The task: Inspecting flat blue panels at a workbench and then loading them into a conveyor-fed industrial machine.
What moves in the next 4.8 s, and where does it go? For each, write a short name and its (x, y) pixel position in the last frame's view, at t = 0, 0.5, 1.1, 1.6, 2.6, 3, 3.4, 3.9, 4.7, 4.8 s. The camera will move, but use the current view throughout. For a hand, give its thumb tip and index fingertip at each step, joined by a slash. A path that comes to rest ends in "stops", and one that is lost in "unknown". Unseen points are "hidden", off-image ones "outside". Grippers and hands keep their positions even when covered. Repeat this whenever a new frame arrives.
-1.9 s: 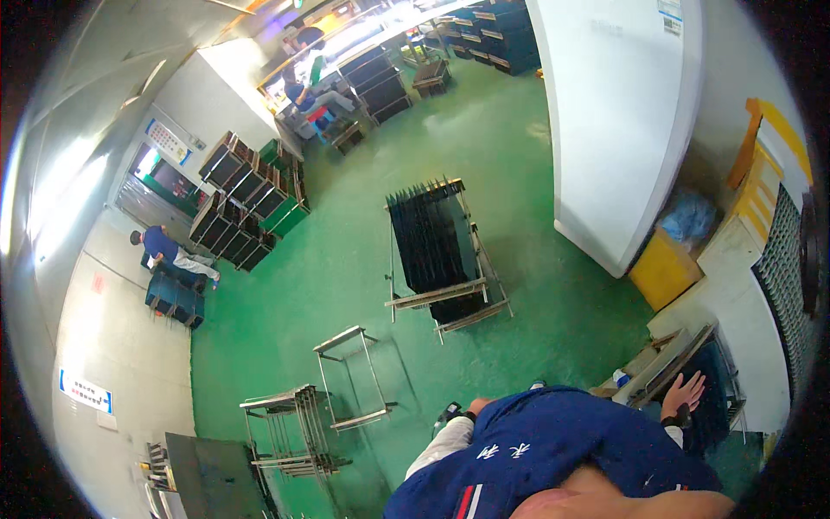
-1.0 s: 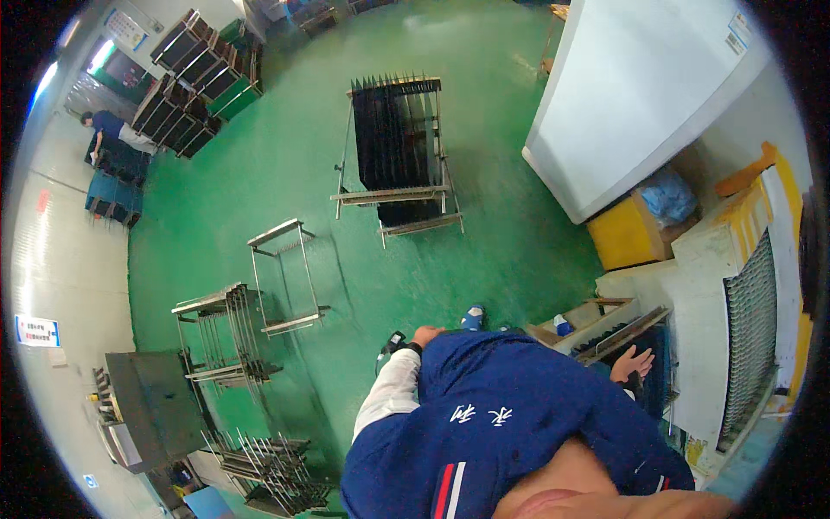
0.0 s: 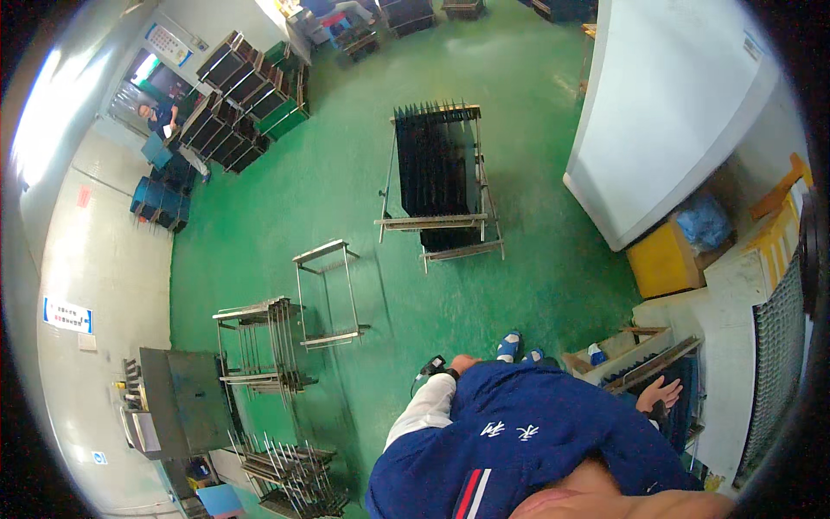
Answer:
stacked metal racks of blue panels: (440, 179) (440, 179) (440, 179) (440, 179) (442, 175) (445, 179) (446, 188) (472, 245) stops
left hand: (482, 358)/(473, 361) (481, 367)/(473, 367) (480, 372)/(473, 377) (472, 344)/(462, 350) (464, 278)/(461, 274) (464, 269)/(462, 267) (494, 271)/(490, 269) (511, 325)/(506, 313) (500, 379)/(496, 370) (489, 382)/(487, 372)
right hand: (665, 377)/(681, 378) (665, 378)/(680, 380) (666, 369)/(681, 370) (671, 391)/(687, 392) (480, 239)/(479, 240) (483, 234)/(483, 238) (526, 216)/(525, 223) (545, 274)/(546, 279) (540, 300)/(539, 305) (542, 302)/(540, 304)

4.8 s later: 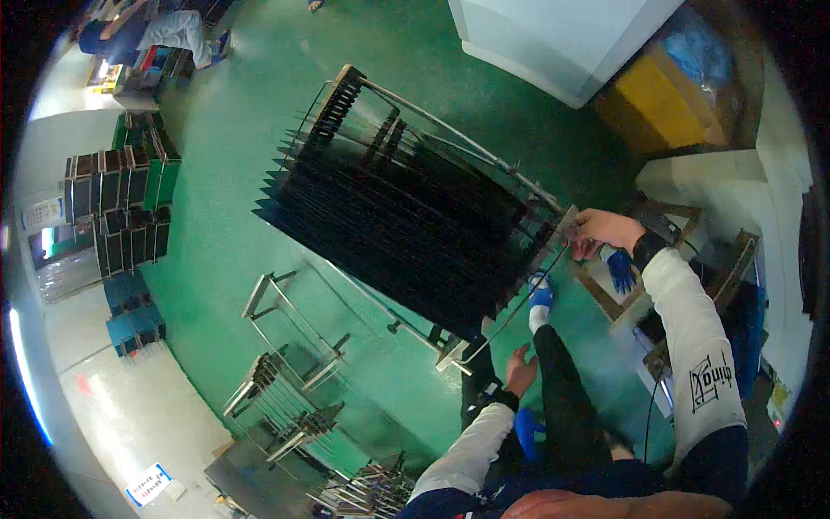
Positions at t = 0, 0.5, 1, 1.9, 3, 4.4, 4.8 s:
stacked metal racks of blue panels: (410, 218) (412, 213) (405, 210) (390, 218) (454, 160) (454, 183) (461, 168)
left hand: (535, 357)/(527, 343) (356, 333)/(346, 326) (369, 216)/(344, 181) (378, 220)/(348, 184) (462, 182)/(415, 141) (432, 206)/(390, 140) (476, 211)/(428, 153)
right hand: (573, 243)/(570, 244) (598, 234)/(574, 245) (533, 279)/(523, 285) (498, 282)/(496, 283) (582, 228)/(576, 220) (474, 249)/(467, 248) (503, 245)/(495, 245)

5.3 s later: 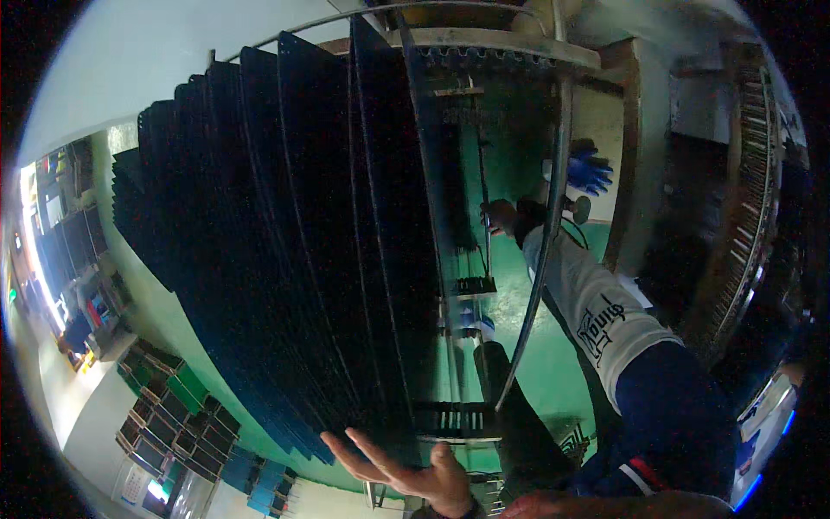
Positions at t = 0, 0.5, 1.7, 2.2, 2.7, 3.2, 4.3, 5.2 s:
stacked metal racks of blue panels: (344, 247) (361, 252) (373, 233) (382, 235) stops
left hand: (443, 446)/(346, 432) (446, 417)/(364, 422) (411, 472)/(358, 465) (368, 460)/(346, 451) (396, 443)/(391, 430) (393, 435)/(394, 427) (342, 382)/(338, 375) (351, 400)/(344, 393)
right hand: (483, 209)/(483, 215) (497, 231)/(496, 238) (555, 376)/(561, 375) (542, 397)/(546, 392) (542, 438)/(549, 431) (561, 423)/(562, 421) (549, 395)/(552, 394) (525, 439)/(530, 442)

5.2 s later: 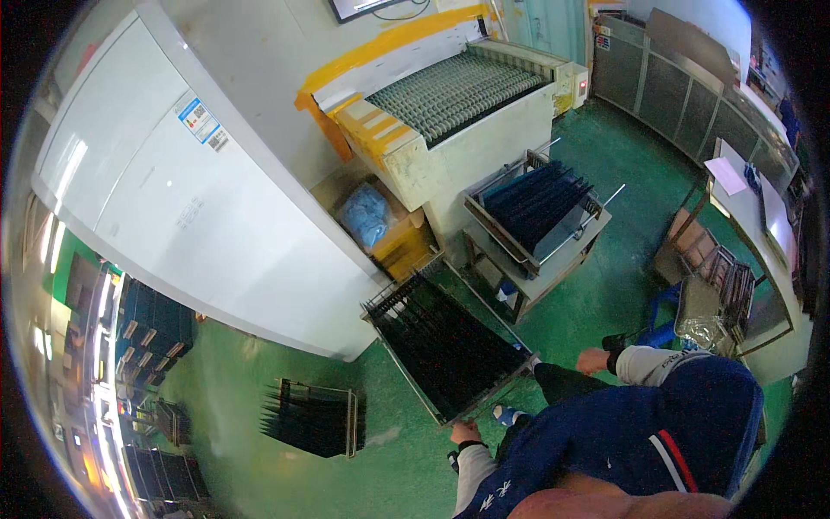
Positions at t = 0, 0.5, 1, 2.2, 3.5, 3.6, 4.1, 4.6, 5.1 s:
left hand: (470, 422)/(465, 424) (474, 426)/(460, 422) (484, 429)/(477, 424) (516, 420)/(510, 418) (542, 402)/(537, 399) (548, 395)/(542, 391) (556, 355)/(549, 354) (570, 394)/(563, 397) (581, 380)/(578, 387)
right hand: (580, 371)/(588, 372) (574, 345)/(581, 346) (554, 347)/(563, 345) (562, 344)/(569, 340) (621, 331)/(621, 325) (624, 323)/(624, 317) (604, 309)/(604, 305) (604, 295)/(605, 291) (611, 296)/(610, 294)

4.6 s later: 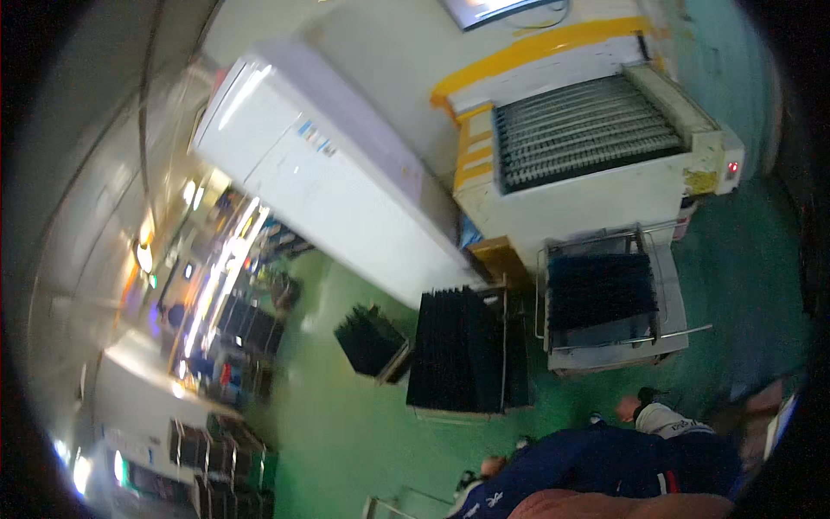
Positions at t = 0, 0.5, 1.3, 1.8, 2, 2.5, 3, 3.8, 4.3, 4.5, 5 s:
metal rack of blue panels: (598, 291) (598, 291) (598, 291) (598, 291) (598, 291) (598, 291) (598, 291) (610, 287) (606, 287) (617, 289) (594, 296)
left hand: (506, 461)/(504, 459) (511, 459)/(509, 462) (489, 453)/(493, 454) (492, 455)/(495, 456) (484, 453)/(487, 453) (491, 445)/(494, 445) (526, 368)/(529, 372) (566, 323)/(556, 329) (570, 326)/(563, 331) (570, 355)/(566, 361) (525, 432)/(526, 436)
right hand: (617, 417)/(622, 414) (630, 422)/(632, 420) (594, 418)/(599, 413) (580, 431)/(585, 433) (570, 424)/(576, 427) (625, 400)/(623, 405) (685, 316)/(684, 320) (681, 304)/(681, 314) (695, 302)/(690, 314) (703, 309)/(699, 320) (705, 321)/(707, 314)

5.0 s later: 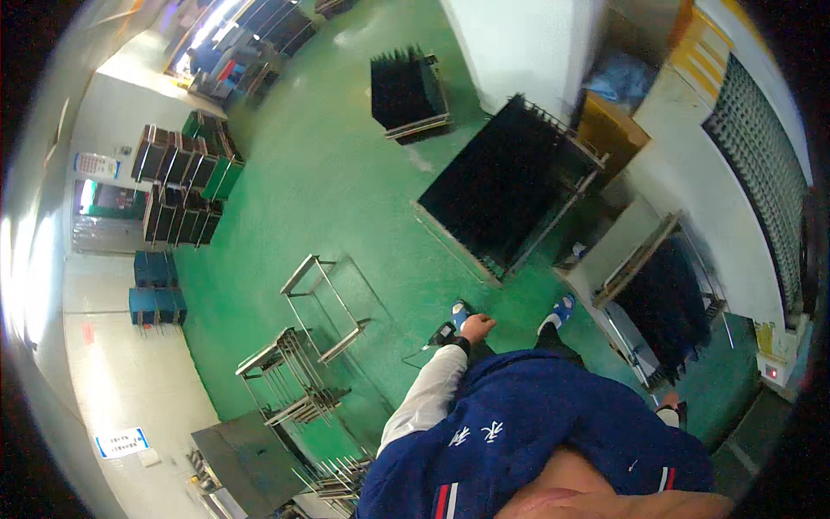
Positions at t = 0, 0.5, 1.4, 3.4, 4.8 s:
left hand: (496, 321)/(492, 321) (395, 325)/(398, 329) (330, 251)/(335, 254) (355, 104)/(356, 104) (386, 90)/(389, 93)
right hand: (661, 392)/(667, 388) (597, 319)/(597, 322) (433, 152)/(433, 160) (385, 183)/(386, 186) (431, 135)/(432, 139)

